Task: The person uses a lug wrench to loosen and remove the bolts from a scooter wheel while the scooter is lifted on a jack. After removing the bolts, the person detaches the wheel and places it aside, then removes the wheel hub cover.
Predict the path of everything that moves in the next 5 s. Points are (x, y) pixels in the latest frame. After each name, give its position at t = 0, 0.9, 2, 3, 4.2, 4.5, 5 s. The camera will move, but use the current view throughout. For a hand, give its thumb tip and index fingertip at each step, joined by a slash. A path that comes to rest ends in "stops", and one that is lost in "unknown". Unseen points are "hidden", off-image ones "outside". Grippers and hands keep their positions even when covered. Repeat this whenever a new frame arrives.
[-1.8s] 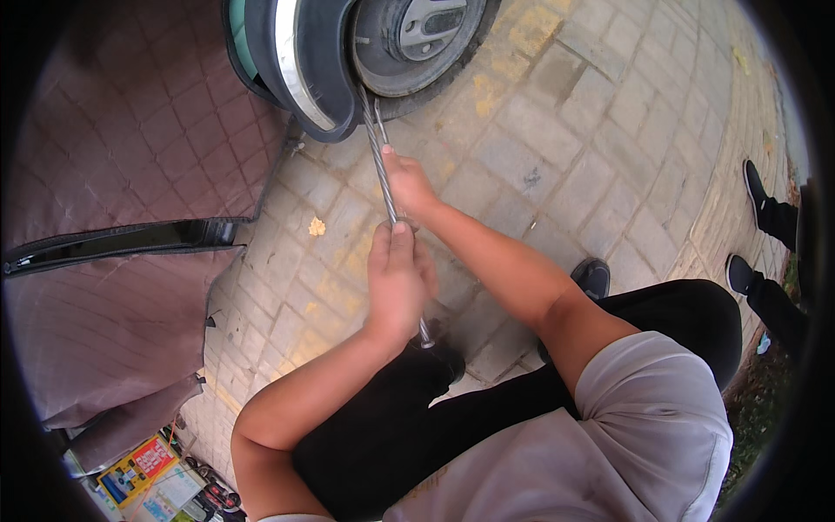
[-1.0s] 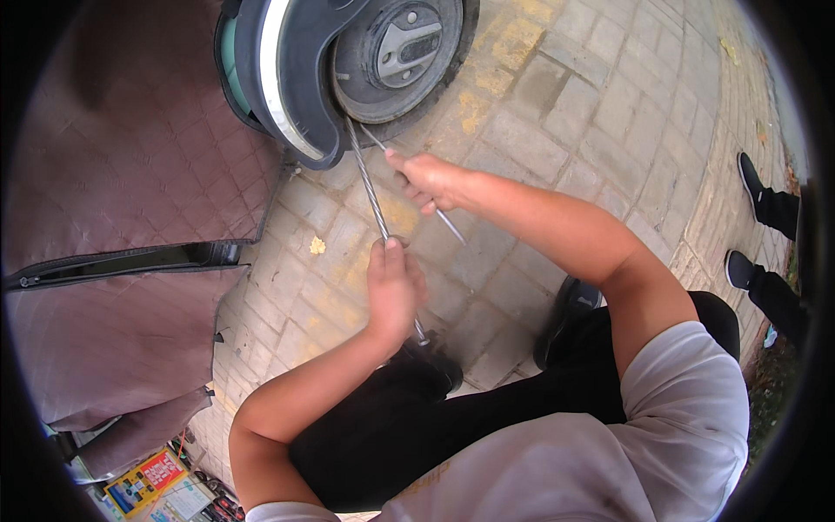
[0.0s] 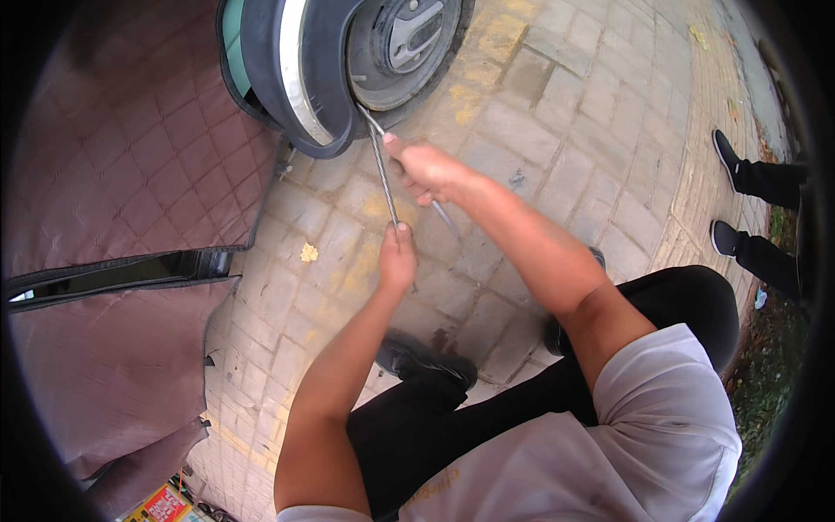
long twisted steel pry bar: (390, 202) (490, 284) stops
short smooth steel tire lever: (412, 171) (432, 179) (429, 174) (423, 152) (440, 166) (419, 172) (460, 160)
gray scooter wheel with black tire: (410, 35) (410, 35) (407, 38) (401, 36) (397, 34) (400, 35) (392, 37)
left hand: (401, 225)/(409, 235) (380, 170)/(346, 160) (364, 119)/(336, 108) (345, 125)/(324, 114) (359, 135)/(329, 135) (354, 127)/(336, 125) (396, 131)/(368, 128)
right hand: (383, 133)/(401, 165) (414, 156)/(413, 183) (406, 142)/(412, 175) (389, 134)/(393, 152) (423, 160)/(426, 166) (396, 160)/(397, 171) (442, 154)/(448, 163)

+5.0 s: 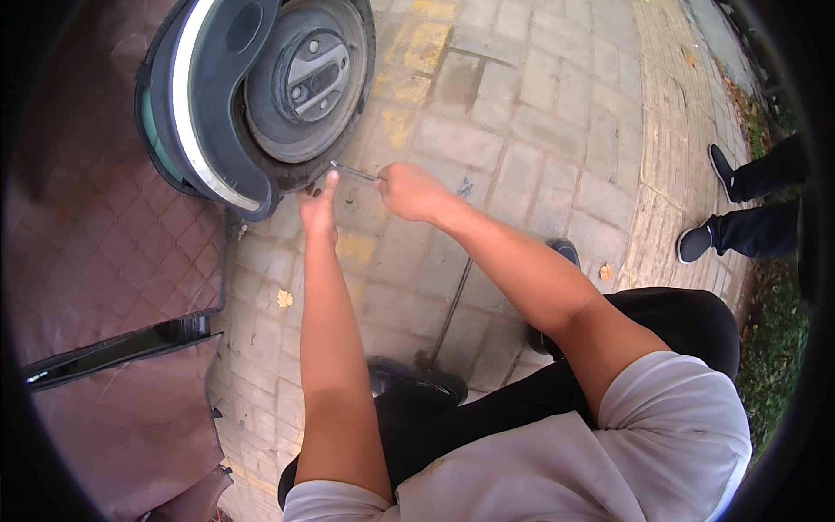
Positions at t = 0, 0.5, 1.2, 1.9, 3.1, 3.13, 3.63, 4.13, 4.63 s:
long twisted steel pry bar: (457, 298) (457, 298) (457, 298) (457, 298) (460, 290) (459, 288) (403, 206) (352, 229) (384, 219)
short smooth steel tire lever: (398, 185) (352, 210) (357, 206) (423, 203) (500, 178) (498, 180) (468, 153) (468, 103) (485, 127)
left hand: (333, 170)/(311, 171) (286, 174)/(268, 177) (280, 190)/(262, 191) (347, 186)/(354, 194) (456, 302)/(448, 301) (457, 301)/(449, 301) (407, 194)/(402, 197) (356, 234)/(352, 247) (393, 223)/(395, 228)
right hand: (378, 185)/(387, 191) (324, 207)/(331, 212) (337, 205)/(348, 213) (395, 181)/(403, 189) (490, 175)/(488, 171) (488, 175)/(487, 171) (452, 129)/(457, 131) (460, 105)/(466, 107) (393, 229)/(385, 241)

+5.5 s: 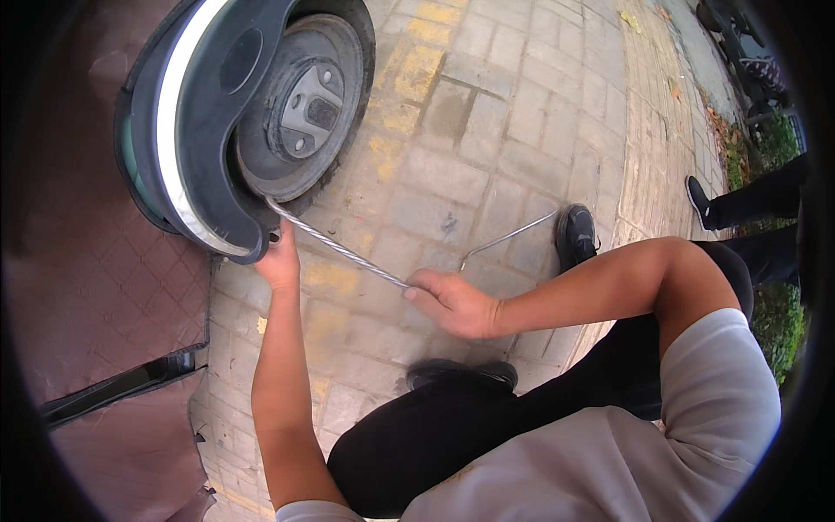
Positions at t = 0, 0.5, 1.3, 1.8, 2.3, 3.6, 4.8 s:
long twisted steel pry bar: (359, 258) (311, 277) (314, 279) (371, 250) (466, 72) (331, 143) (313, 132)
left hand: (288, 212)/(267, 212) (277, 208)/(241, 206) (302, 202)/(275, 203) (344, 253)/(323, 253) (314, 254)/(308, 257) (271, 240)/(266, 240) (316, 237)/(250, 240)
right hand: (406, 299)/(409, 297) (337, 325)/(338, 324) (332, 313)/(328, 322) (406, 268)/(418, 287) (487, 84)/(508, 98) (303, 195)/(310, 228) (291, 223)/(319, 228)

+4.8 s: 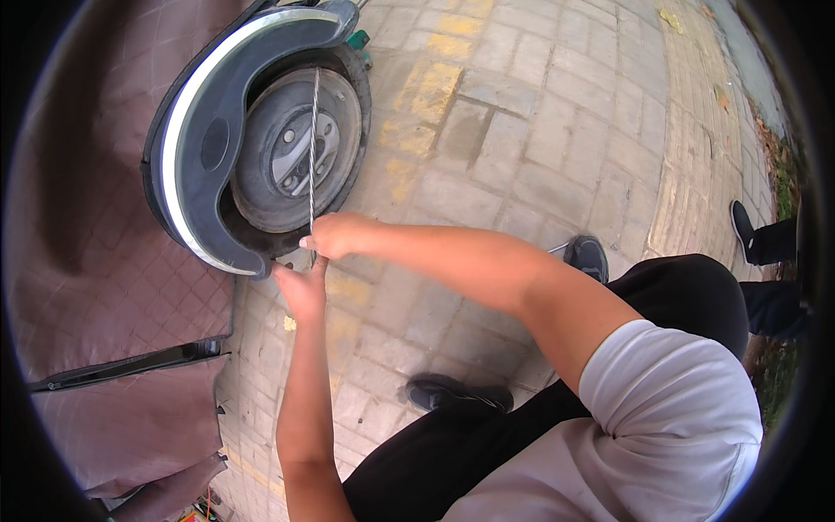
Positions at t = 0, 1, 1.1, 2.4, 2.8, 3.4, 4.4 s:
long twisted steel pry bar: (313, 170) (313, 162) (311, 165) (290, 194) (292, 189) (291, 190) (308, 180)
short smooth steel tire lever: (553, 249) (511, 189) (491, 129) (408, 67) (385, 141) (405, 54) (340, 154)
left hand: (327, 256)/(271, 254) (314, 254)/(288, 243) (312, 256)/(288, 245) (301, 284)/(280, 272) (300, 277)/(276, 268) (298, 277)/(275, 268) (313, 274)/(289, 266)
right hand: (301, 244)/(330, 248) (528, 192)/(530, 185) (505, 134)/(513, 131) (409, 84)/(434, 90) (387, 141)/(389, 164) (403, 63)/(420, 70) (327, 166)/(340, 188)

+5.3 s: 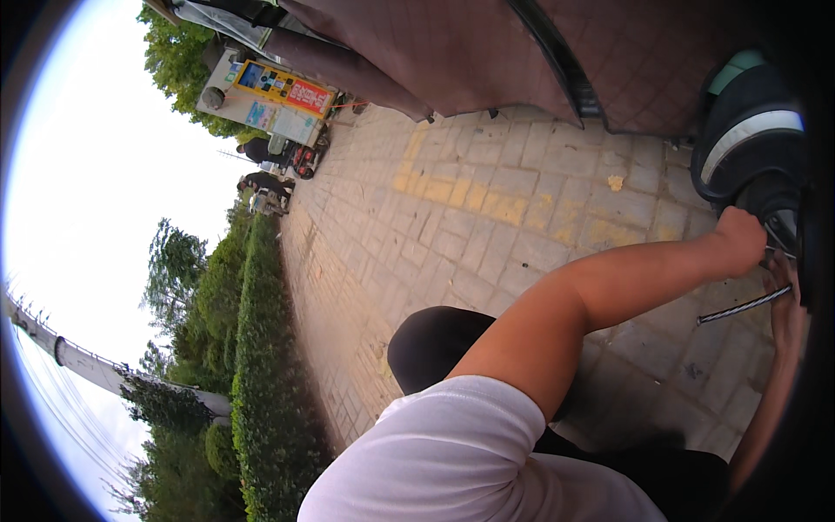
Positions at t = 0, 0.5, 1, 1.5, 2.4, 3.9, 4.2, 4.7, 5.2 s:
long twisted steel pry bar: (763, 299) (763, 293) (765, 324) (781, 324) (778, 372) (758, 335) (758, 263) (771, 243) (781, 239)
short smooth steel tire lever: (772, 245) (781, 242) (790, 238) (799, 234) (799, 231) (799, 233) (795, 229) (782, 205) (781, 227)
left hand: (753, 265)/(748, 248) (782, 250)/(794, 220) (790, 238)/(796, 220) (770, 219)/(789, 183) (769, 213)/(788, 180) (770, 214)/(791, 182) (767, 213)/(785, 180) (750, 223)/(756, 175) (731, 277)/(738, 241)

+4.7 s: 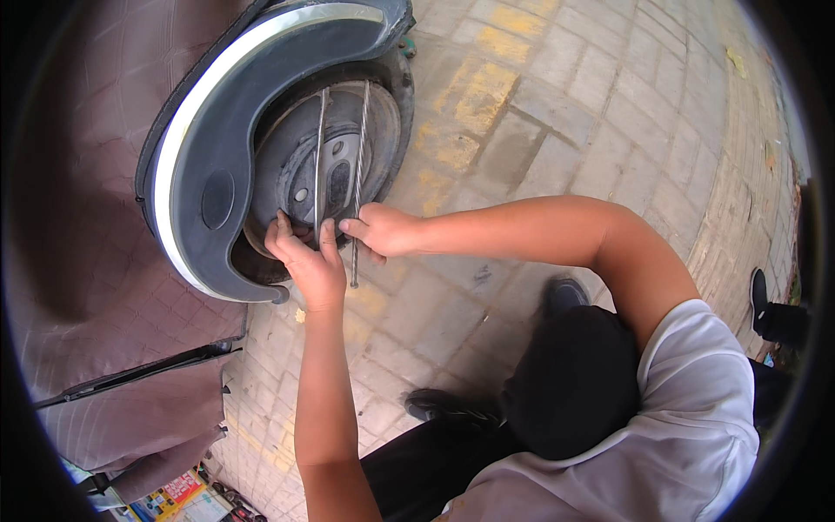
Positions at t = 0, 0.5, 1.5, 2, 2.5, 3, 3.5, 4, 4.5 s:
long twisted steel pry bar: (359, 183) (351, 175) (328, 169) (333, 167) (324, 172) (325, 174) (332, 169) (351, 175) (362, 207)
short smooth steel tire lever: (318, 167) (339, 172) (372, 145) (476, 166) (456, 85) (448, 101) (387, 184) (357, 166) (340, 170)
left hand: (328, 225)/(279, 213) (371, 268)/(344, 242) (313, 235)/(270, 194) (316, 229)/(274, 195) (309, 233)/(268, 201) (315, 230)/(274, 203) (316, 229)/(276, 197) (356, 239)/(316, 219) (328, 223)/(300, 218)
right hand: (342, 227)/(366, 250) (324, 238)/(330, 256) (365, 147)/(376, 167) (465, 164)/(475, 179) (434, 92)/(450, 95) (432, 101)/(456, 110) (382, 195)/(376, 223) (336, 210)/(337, 231) (332, 196)/(346, 217)

